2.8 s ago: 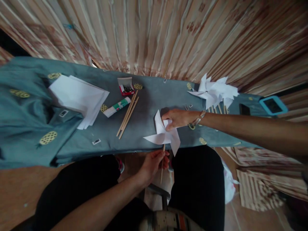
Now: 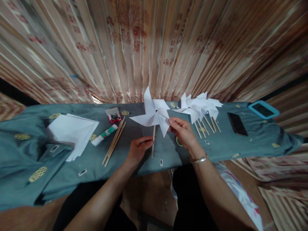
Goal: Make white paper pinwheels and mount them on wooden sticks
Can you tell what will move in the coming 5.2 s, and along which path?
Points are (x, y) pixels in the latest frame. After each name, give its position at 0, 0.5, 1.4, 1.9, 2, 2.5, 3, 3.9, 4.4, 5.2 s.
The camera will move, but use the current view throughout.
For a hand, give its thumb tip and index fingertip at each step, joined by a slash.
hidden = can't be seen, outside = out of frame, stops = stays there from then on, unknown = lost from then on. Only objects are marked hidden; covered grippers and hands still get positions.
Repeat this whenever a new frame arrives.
right hand: (167, 121)/(166, 122) (161, 125)/(161, 127) (170, 119)/(172, 115) (164, 121)/(167, 123) (164, 121)/(166, 124) (158, 126)/(160, 132) (169, 118)/(170, 123) (168, 120)/(171, 119) (162, 123)/(164, 126) (159, 127)/(161, 132)

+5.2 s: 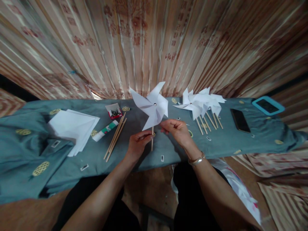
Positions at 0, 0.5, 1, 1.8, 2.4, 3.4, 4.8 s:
right hand: (160, 123)/(162, 128) (172, 113)/(175, 109) (169, 116)/(171, 113) (165, 120)/(166, 121) (160, 123)/(163, 127) (175, 114)/(179, 110) (162, 123)/(163, 121)

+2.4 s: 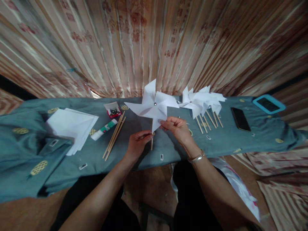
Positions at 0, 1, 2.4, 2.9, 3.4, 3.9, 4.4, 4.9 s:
white paper pinwheel on a wooden stick: (155, 105) (157, 107) (155, 106) (156, 106) (155, 105) (158, 107) (164, 111) (161, 109)
left hand: (156, 135)/(153, 132) (156, 137)/(154, 134) (155, 136)/(153, 133) (156, 136)/(154, 133) (156, 135)/(154, 132) (157, 137)/(155, 134) (162, 142)/(159, 138) (159, 139)/(157, 137)
right hand: (159, 122)/(162, 126) (175, 112)/(178, 108) (161, 122)/(162, 120) (154, 126)/(162, 128) (163, 120)/(163, 123) (176, 112)/(176, 113) (175, 112)/(177, 107) (175, 113)/(178, 109)

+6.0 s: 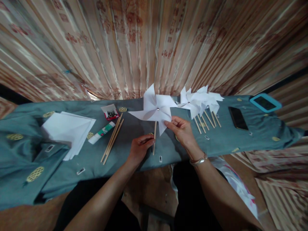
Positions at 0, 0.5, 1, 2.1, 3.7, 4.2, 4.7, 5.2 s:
white paper pinwheel on a wooden stick: (157, 110) (158, 111) (157, 109) (186, 101) (184, 106) stops
left hand: (157, 140)/(155, 137) (158, 140)/(156, 137) (158, 139)/(156, 136) (158, 147)/(158, 143) (157, 161)/(162, 165) unknown
right hand: (164, 122)/(165, 123) (157, 125)/(162, 129) (151, 132)/(156, 131) (193, 116)/(193, 114) (26, 213)/(45, 208) (77, 131)/(81, 123) (78, 124)/(79, 123) (68, 123)/(74, 123)

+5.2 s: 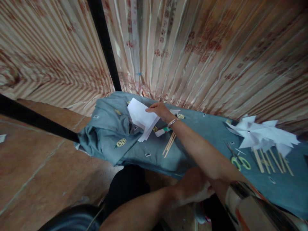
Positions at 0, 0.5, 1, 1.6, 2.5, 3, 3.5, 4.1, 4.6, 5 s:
square white paper sheet: (143, 116) (143, 117) (144, 118) (144, 118) (153, 116) (199, 147) (203, 150) (197, 149) stops
right hand: (145, 111)/(147, 112) (149, 112)/(150, 113) (158, 116)/(151, 113) (157, 120)/(156, 122) (171, 113)/(171, 114) (223, 166)/(214, 159) (222, 157)/(214, 157) (216, 150)/(210, 144) (221, 156)/(212, 152) (225, 165)/(217, 161)

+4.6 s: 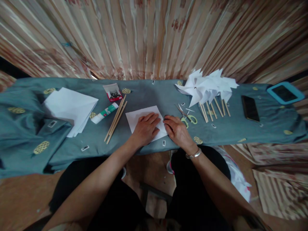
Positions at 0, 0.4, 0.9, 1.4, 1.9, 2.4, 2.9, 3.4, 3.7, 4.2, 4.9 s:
square white paper sheet: (146, 124) (147, 124) (148, 125) (148, 128) (150, 121) (151, 119) stops
left hand: (157, 128)/(161, 121) (158, 128)/(161, 121) (157, 127)/(160, 117) (127, 124)/(140, 118) (132, 127)/(138, 119) (150, 141)/(150, 126) (151, 142)/(149, 125) (152, 141)/(150, 124) (152, 142)/(150, 124) (154, 142)/(150, 123) (155, 142)/(150, 123)
right hand: (166, 124)/(161, 123) (170, 131)/(164, 129) (166, 141)/(164, 131) (148, 150)/(148, 133) (163, 132)/(159, 132) (163, 122)/(163, 123) (164, 120)/(163, 123) stops

